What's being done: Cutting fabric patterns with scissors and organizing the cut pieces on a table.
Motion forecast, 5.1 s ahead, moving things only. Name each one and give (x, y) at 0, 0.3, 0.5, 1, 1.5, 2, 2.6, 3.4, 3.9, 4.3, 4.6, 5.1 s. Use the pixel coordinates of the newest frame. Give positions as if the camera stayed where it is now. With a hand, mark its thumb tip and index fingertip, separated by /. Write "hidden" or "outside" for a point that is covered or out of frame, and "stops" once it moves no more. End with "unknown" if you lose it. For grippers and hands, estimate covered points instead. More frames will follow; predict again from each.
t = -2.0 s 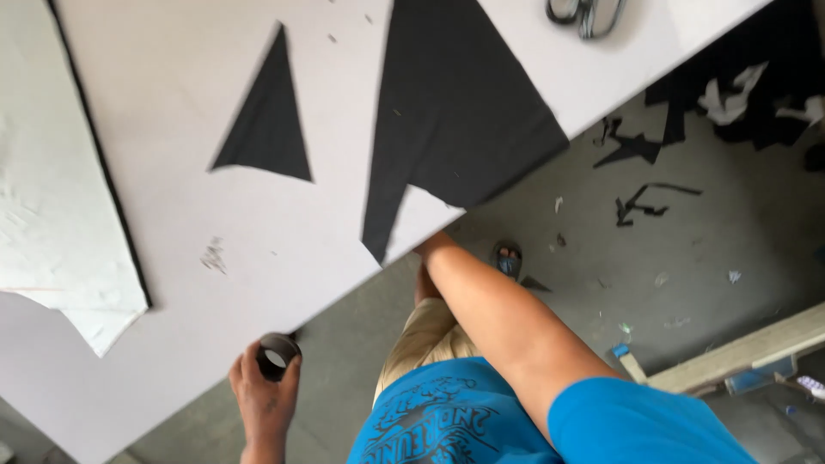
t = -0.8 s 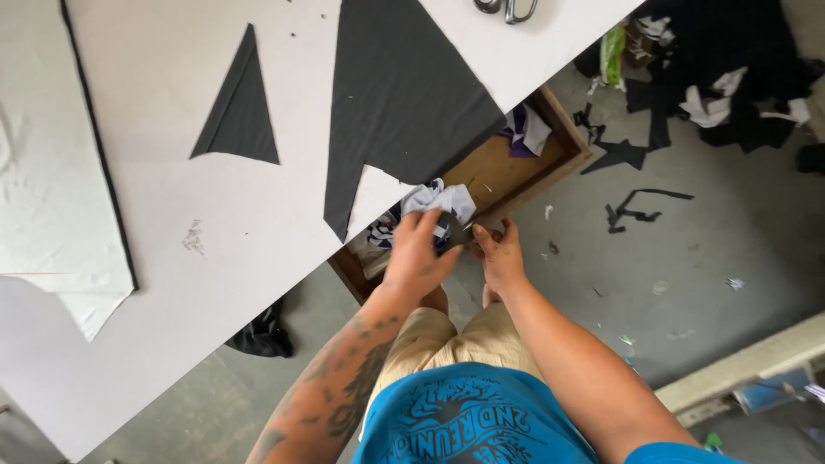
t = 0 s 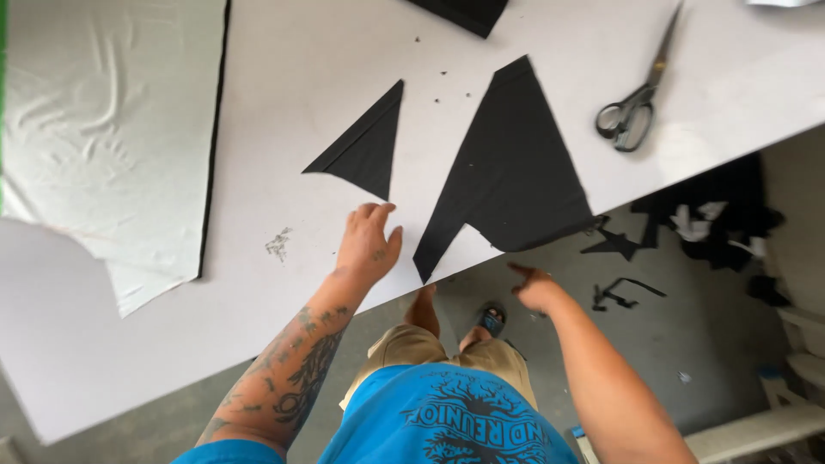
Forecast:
small black fabric triangle: (365, 148) (365, 148) (338, 138) (298, 131) (294, 130) (291, 126) (290, 165) (422, 99) (440, 148) (432, 154) stops
large angular black fabric piece: (516, 168) (516, 168) (508, 163) (456, 155) (458, 171) stops
left hand: (398, 231)/(391, 207) (407, 192)/(385, 161) (377, 182)/(352, 156) (432, 226)/(416, 200) (367, 116)/(334, 103) (329, 192)/(314, 177) (288, 211)/(266, 224) (375, 145)/(361, 128) (391, 185)/(379, 175) (388, 193)/(374, 183) (385, 199)/(370, 190) (379, 201)/(368, 192)
right hand: (512, 291)/(508, 265) (505, 257)/(511, 224) (479, 219)/(481, 185) (468, 154)/(465, 128) (421, 137)/(422, 115) (402, 139)/(405, 117) (327, 157)/(338, 136) (485, 94)/(487, 60) (486, 148)/(481, 123) (484, 158)/(477, 136) stops

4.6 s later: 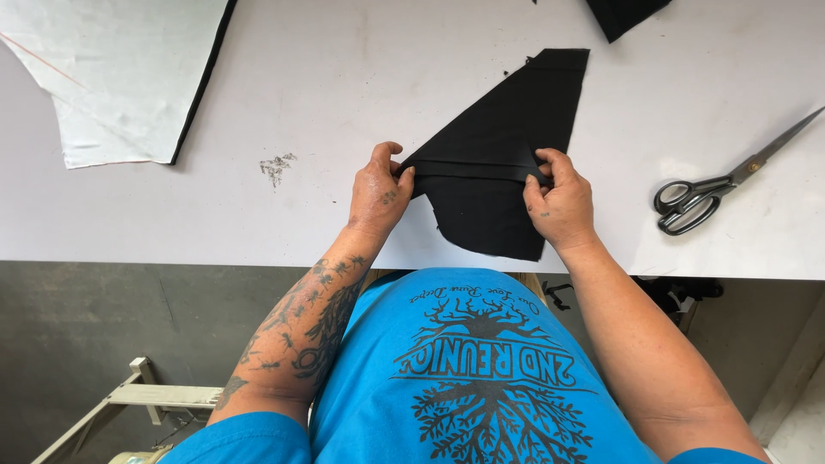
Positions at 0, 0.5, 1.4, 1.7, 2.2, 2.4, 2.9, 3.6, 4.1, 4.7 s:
black-handled scissors: (724, 183) (724, 183) (724, 183) (724, 183) (724, 183) (724, 183) (727, 189) (587, 299) (568, 271) (554, 268)
small black fabric triangle: (480, 148) (479, 151) (479, 154) (477, 152) (480, 153) (493, 154) stops
left hand: (411, 172)/(399, 153) (403, 170)/(395, 154) (401, 175)/(394, 158) (399, 175)/(393, 158) (355, 180)/(368, 154) (442, 207)/(463, 183) (486, 225)/(497, 175) (486, 201)/(495, 156) (503, 185)/(510, 132) (507, 187)/(512, 130)
right hand: (532, 180)/(538, 156) (534, 178)/(539, 158) (534, 176)/(538, 159) (533, 177)/(537, 159) (529, 181)/(538, 159) (535, 189)/(540, 161) (667, 215)/(692, 202) (591, 332)/(596, 301) (570, 307)/(571, 276) (550, 305)/(556, 274)

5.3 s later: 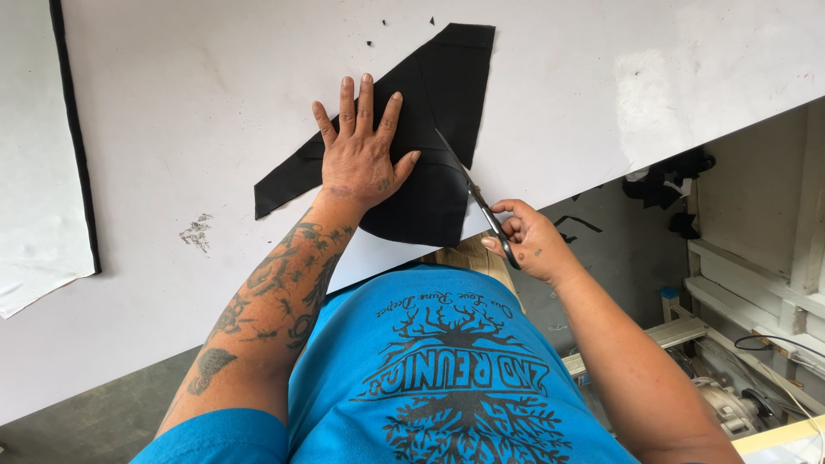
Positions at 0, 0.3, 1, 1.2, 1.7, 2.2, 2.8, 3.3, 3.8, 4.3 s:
black-handled scissors: (485, 208) (470, 202) (446, 166) (445, 163) (439, 141) (535, 178) (676, 200) (505, 266) (471, 232) (465, 225)
small black fabric triangle: (402, 129) (402, 129) (402, 129) (402, 129) (402, 129) (393, 122) (312, 122) (321, 151) stops
large angular black fabric piece: (416, 155) (416, 155) (416, 155) (416, 155) (416, 155) (416, 155) (361, 102) (345, 116) (338, 105) (338, 105)
left hand: (421, 151)/(398, 92) (420, 151)/(398, 92) (419, 153)/(397, 92) (419, 152)/(398, 92) (419, 152)/(398, 92) (427, 169)/(412, 111) (335, 140)/(309, 123) (361, 215)/(343, 178) (393, 234)/(373, 183) (392, 235)/(373, 183)
right hand: (487, 243)/(489, 213) (471, 240)/(477, 213) (441, 209)/(457, 185) (440, 208)/(458, 183) (435, 183)/(452, 162) (549, 210)/(549, 189) (658, 229)/(671, 214) (529, 304)/(523, 268) (490, 262)/(486, 231) (488, 258)/(484, 226)

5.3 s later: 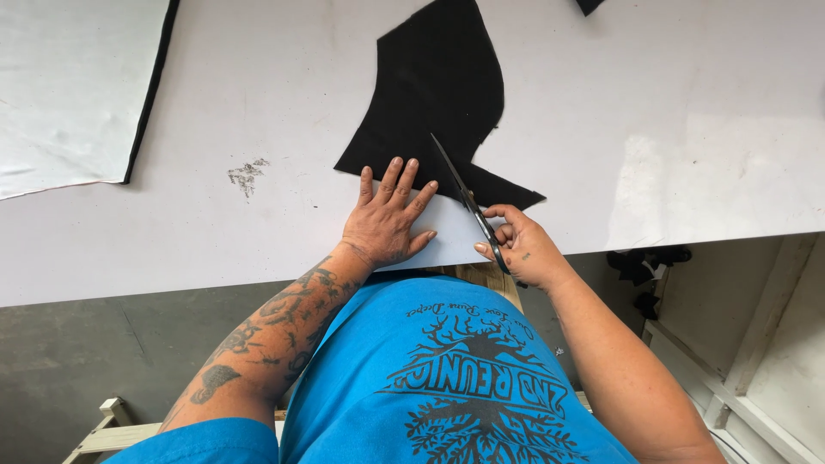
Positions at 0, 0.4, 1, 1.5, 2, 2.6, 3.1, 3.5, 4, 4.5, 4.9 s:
black-handled scissors: (473, 208) (459, 186) (440, 156) (459, 174) (433, 139) (427, 127) (785, 329) (698, 245) (752, 168) stops
small black fabric triangle: (391, 137) (391, 137) (391, 137) (391, 137) (391, 137) (391, 137) (246, 56) (236, 54) stops
large angular black fabric piece: (436, 103) (436, 103) (436, 103) (436, 103) (436, 103) (436, 103) (740, 239) hidden hidden hidden hidden
left hand: (435, 235)/(435, 181) (434, 234)/(435, 180) (432, 233)/(436, 180) (433, 233)/(436, 181) (434, 234)/(436, 180) (432, 233)/(435, 181) (296, 148)/(273, 126) (486, 88)/(493, 37) (509, 47)/outside (505, 49)/outside (531, 13)/outside
right hand: (480, 247)/(486, 216) (465, 228)/(471, 196) (443, 197)/(451, 165) (466, 214)/(472, 185) (442, 184)/(449, 152) (434, 162)/(440, 135) (773, 330)/(773, 320) (660, 267)/(686, 249) outside outside unknown

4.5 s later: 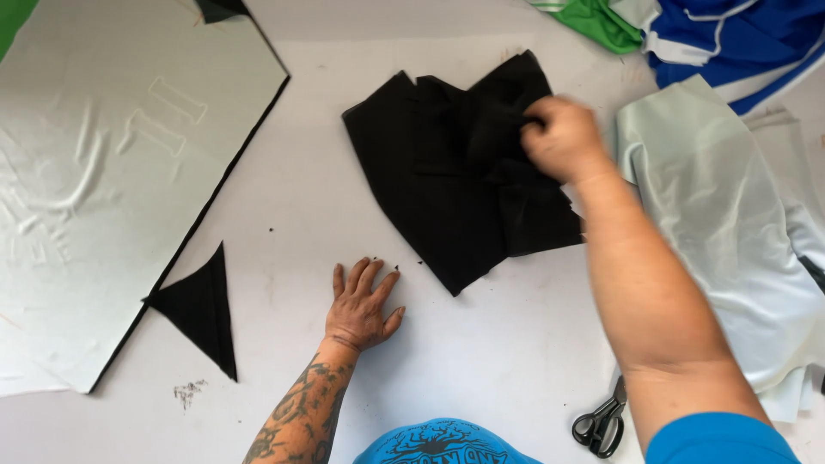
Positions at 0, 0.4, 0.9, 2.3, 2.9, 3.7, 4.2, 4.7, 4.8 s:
small black fabric triangle: (200, 307) (200, 307) (200, 307) (200, 307) (200, 307) (200, 307) (200, 307) (213, 314) (238, 330)
notched black fabric panel: (513, 135) (629, 273) outside (410, 403) (413, 411) (408, 395) (408, 405) stops
left hand: (403, 310)/(397, 274) (403, 309)/(390, 267) outside (388, 444)/(385, 391) (372, 411)/(368, 378) (434, 424)/(453, 399) (431, 438)/(446, 404) (245, 359)/(233, 343) (236, 368)/(228, 362)
right hand: (529, 125)/(525, 111) (708, 285)/(661, 250) outside (455, 442)/(464, 404) (509, 414)/(519, 398) (510, 435)/(513, 435) (526, 444)/(535, 427) outside outside

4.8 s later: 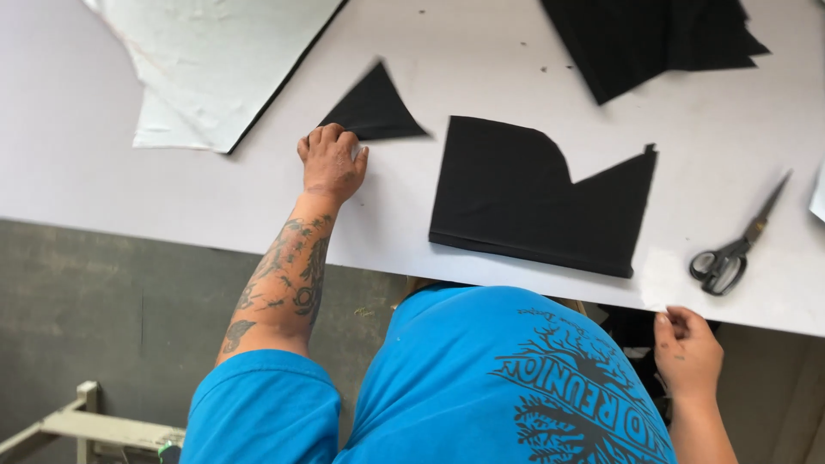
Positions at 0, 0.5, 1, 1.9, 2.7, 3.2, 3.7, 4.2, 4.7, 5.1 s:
small black fabric triangle: (374, 110) (369, 130) (372, 126) (371, 129) (454, 145) (538, 201) (533, 214) (536, 214) (535, 208) (546, 194)
left hand: (364, 152)/(355, 148) (383, 188)/(373, 186) (404, 180)/(401, 179) (375, 137)/(376, 145) (386, 177)/(434, 199) (490, 197)/(485, 203) (476, 224)/(464, 226) (468, 227)/(460, 231) (484, 217)/(475, 207) (505, 223)/(512, 208)
right hand: (663, 318)/(669, 311) (669, 326)/(673, 322) (663, 339)/(667, 333) (636, 292)/(641, 280) (477, 152)/(472, 153) (582, 219)/(580, 217) (580, 241)/(583, 229) (586, 234)/(586, 226) (586, 229)/(587, 217) (593, 221)/(593, 206)

